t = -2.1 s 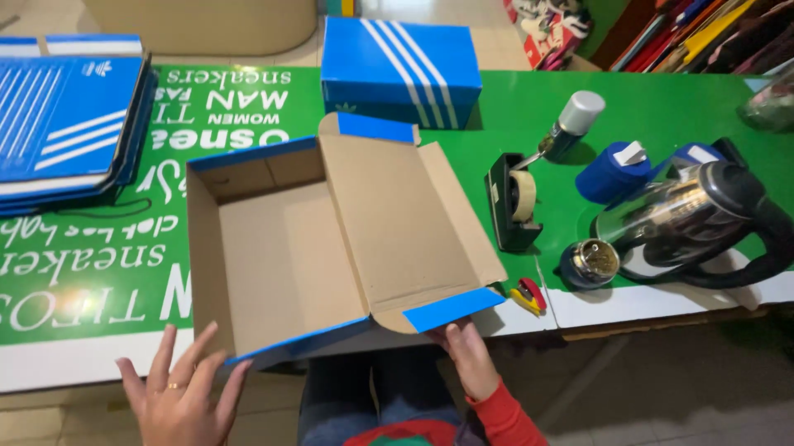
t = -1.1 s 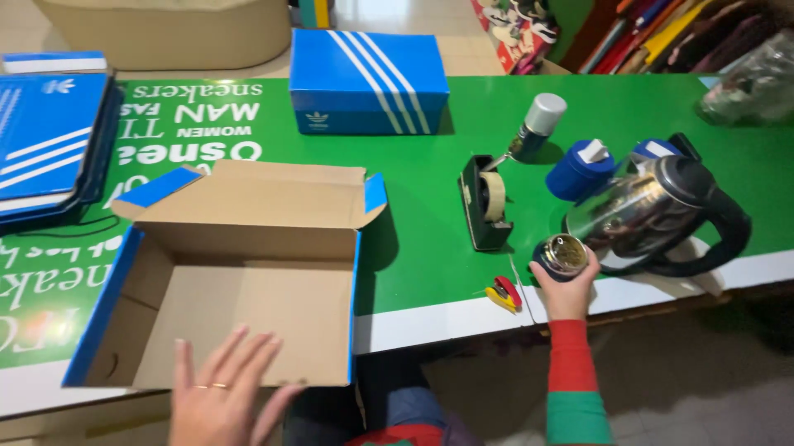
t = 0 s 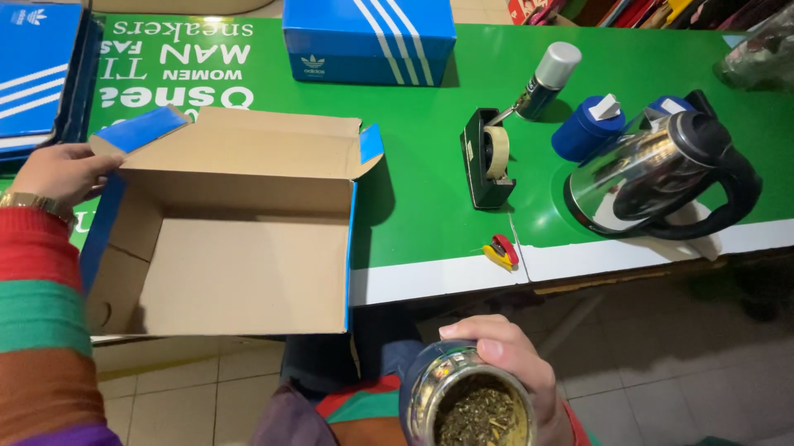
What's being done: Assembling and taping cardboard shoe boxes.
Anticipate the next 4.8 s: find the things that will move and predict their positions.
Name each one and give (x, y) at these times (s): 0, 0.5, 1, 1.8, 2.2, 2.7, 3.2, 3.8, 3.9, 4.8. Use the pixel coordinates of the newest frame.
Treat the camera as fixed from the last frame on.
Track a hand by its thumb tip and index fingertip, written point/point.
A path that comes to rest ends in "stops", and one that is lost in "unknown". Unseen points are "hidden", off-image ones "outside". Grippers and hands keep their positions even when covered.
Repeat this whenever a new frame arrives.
open blue cardboard shoe box: (236, 225) (180, 187) (226, 200) (286, 205) (283, 203) (291, 207) (332, 173) (339, 180) (322, 182) (295, 201)
dark blue mate cup with metal rim: (469, 403) (451, 385) (438, 337) (583, 249) (575, 245) stops
left hand: (118, 159)/(110, 168) (49, 186)/(53, 190) (139, 303)/(128, 298) (23, 311)/(101, 266) (11, 273)/(75, 257) (232, 378)/(224, 342) (282, 351)/(248, 285) (352, 299)/(303, 261) (367, 314)/(313, 279) (394, 333)/(368, 299)
right hand: (455, 422)/(488, 347) (452, 417)/(472, 355) (441, 411)/(467, 321) (557, 255)/(613, 240) (448, 322)/(486, 267) (398, 290)/(416, 230) (374, 299)/(362, 281) (405, 306)/(401, 288) (410, 315)/(406, 300) (413, 299)/(416, 262)

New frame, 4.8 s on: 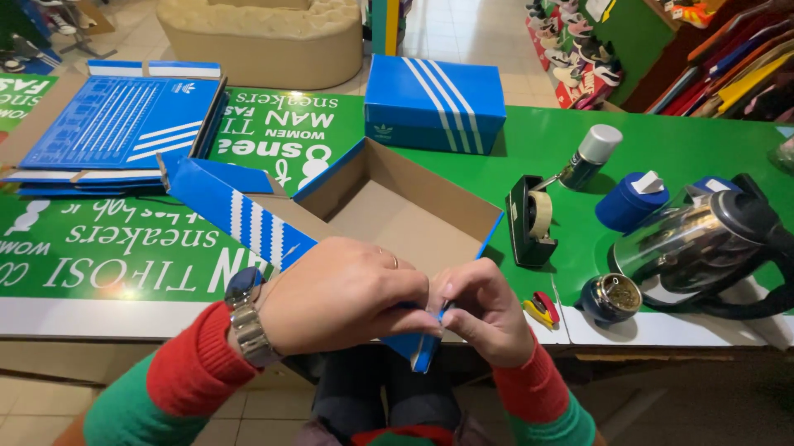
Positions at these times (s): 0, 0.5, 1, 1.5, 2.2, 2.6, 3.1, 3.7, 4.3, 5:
open blue cardboard shoe box: (354, 235) (339, 224) (346, 223) (352, 220) (359, 219) (357, 222) (361, 228) (344, 224) (327, 228) (321, 219)
left hand: (432, 335)/(412, 307) (482, 289)/(450, 279) (473, 298)/(461, 275) (488, 283)/(467, 264) (498, 265)/(488, 255) (499, 267)/(479, 263) (502, 280)/(482, 267) (491, 267)/(478, 249) (410, 338)/(359, 258) (395, 341)/(358, 264)
right hand: (449, 321)/(454, 289) (468, 358)/(504, 288) (488, 328)/(520, 293) (488, 327)/(510, 263) (501, 313)/(515, 277) (499, 318)/(532, 263) (497, 331)/(538, 260) (489, 280)/(495, 249) (417, 324)/(432, 293) (401, 319)/(395, 295)

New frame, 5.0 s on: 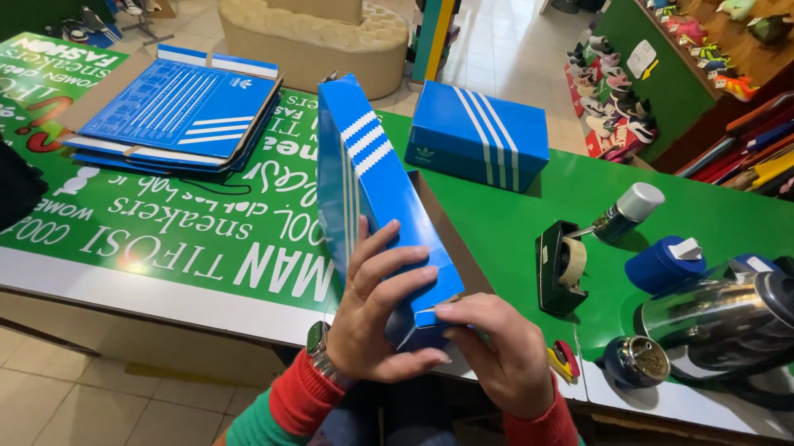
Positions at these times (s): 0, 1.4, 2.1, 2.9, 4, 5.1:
open blue cardboard shoe box: (391, 223) (382, 226) (384, 228) (406, 228) (417, 228) (416, 223)
left hand: (447, 355)/(427, 273) (411, 333)/(406, 331) (411, 338)/(397, 335) (412, 357)/(383, 335) (418, 340)/(394, 332) (418, 336)/(397, 327)
right hand: (449, 334)/(451, 310) (430, 344)/(431, 283) (438, 336)/(435, 303) (589, 293)/(592, 280) (579, 274)/(577, 279) (573, 288)/(567, 289)

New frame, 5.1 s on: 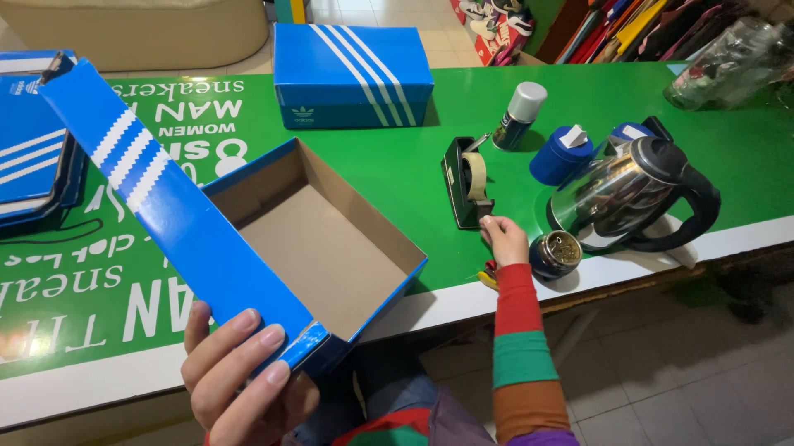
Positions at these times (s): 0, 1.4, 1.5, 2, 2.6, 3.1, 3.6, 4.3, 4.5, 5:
open blue cardboard shoe box: (261, 242) (210, 250) (211, 249) (213, 250) (202, 255) (209, 252) (208, 253) (200, 256) (197, 259) (191, 261)
strip of clear tape: (483, 212) (338, 283) (337, 283) (326, 319) hidden hidden hidden hidden hidden hidden
left hand: (302, 370)/(271, 372) (308, 350)/(284, 370) (311, 352)/(287, 371) (321, 350)/(305, 370) (326, 360)/(309, 375) (341, 355)/(316, 371) (340, 351)/(317, 373) (328, 366)/(282, 374) (283, 371)/(231, 274) (317, 372)/(286, 255)
right hand: (487, 218)/(484, 220) (345, 335)/(334, 273) (345, 333)/(335, 273) (330, 303)/(333, 305) (301, 348)/(319, 326) (300, 352)/(315, 327) (297, 353)/(321, 321) (286, 339)/(315, 316) (272, 332)/(316, 312) (268, 353)/(342, 303)

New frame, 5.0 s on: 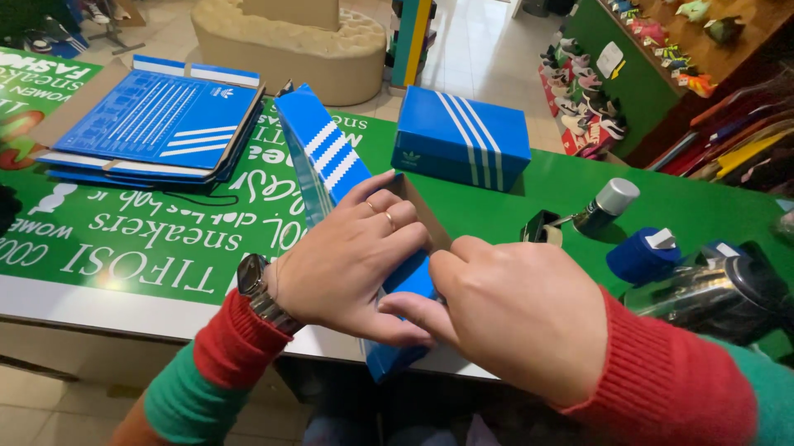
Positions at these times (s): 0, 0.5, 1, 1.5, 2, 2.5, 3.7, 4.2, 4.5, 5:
open blue cardboard shoe box: (360, 229) (366, 233) (367, 230) (373, 231) (382, 234) (390, 223) (378, 212) (388, 215) stops
left hand: (426, 346)/(424, 246) (423, 355)/(429, 261) (432, 322)/(431, 271) (438, 331)/(442, 279) (433, 308)/(438, 280) (440, 325)/(445, 275) (457, 313)/(498, 225) (460, 319)/(496, 239) (456, 320)/(495, 240) (461, 324)/(496, 237)
right hand: (400, 315)/(461, 296) (426, 313)/(456, 301) (428, 312)/(473, 302) (431, 327)/(470, 311) (466, 364)/(466, 270) (439, 313)/(478, 230) (505, 296)/(528, 221) (499, 307)/(540, 231) (498, 310)/(539, 224) (491, 307)/(538, 220)

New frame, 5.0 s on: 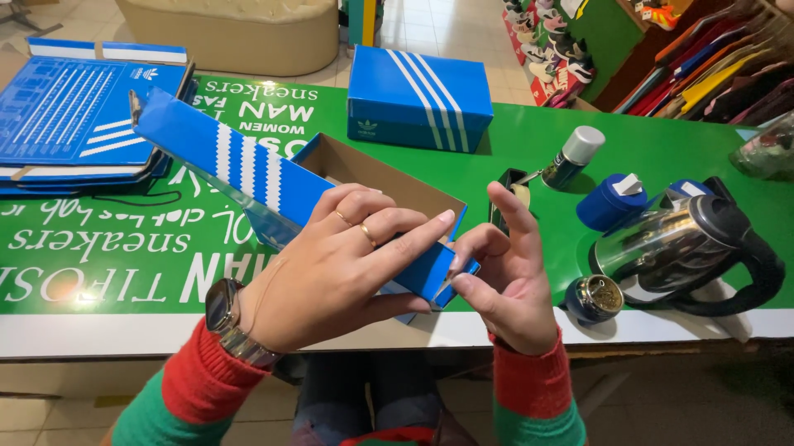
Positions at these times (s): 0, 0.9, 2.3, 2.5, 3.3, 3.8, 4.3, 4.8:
open blue cardboard shoe box: (329, 204) (325, 210) (327, 209) (327, 210) (309, 220) (309, 247) (320, 252) (322, 251)
left hand: (422, 309)/(447, 216) (418, 327)/(447, 231) (432, 336)/(459, 198) (434, 336)/(461, 201) (406, 302)/(392, 279) (392, 385)/(406, 360) (395, 384)/(411, 351) (394, 382)/(410, 351)
right hand: (456, 285)/(496, 188) (453, 280)/(478, 188) (454, 275)/(457, 182) (458, 276)/(458, 182) (484, 276)/(500, 212) (476, 366)/(479, 353) (462, 385)/(474, 366) (461, 381)/(484, 356)

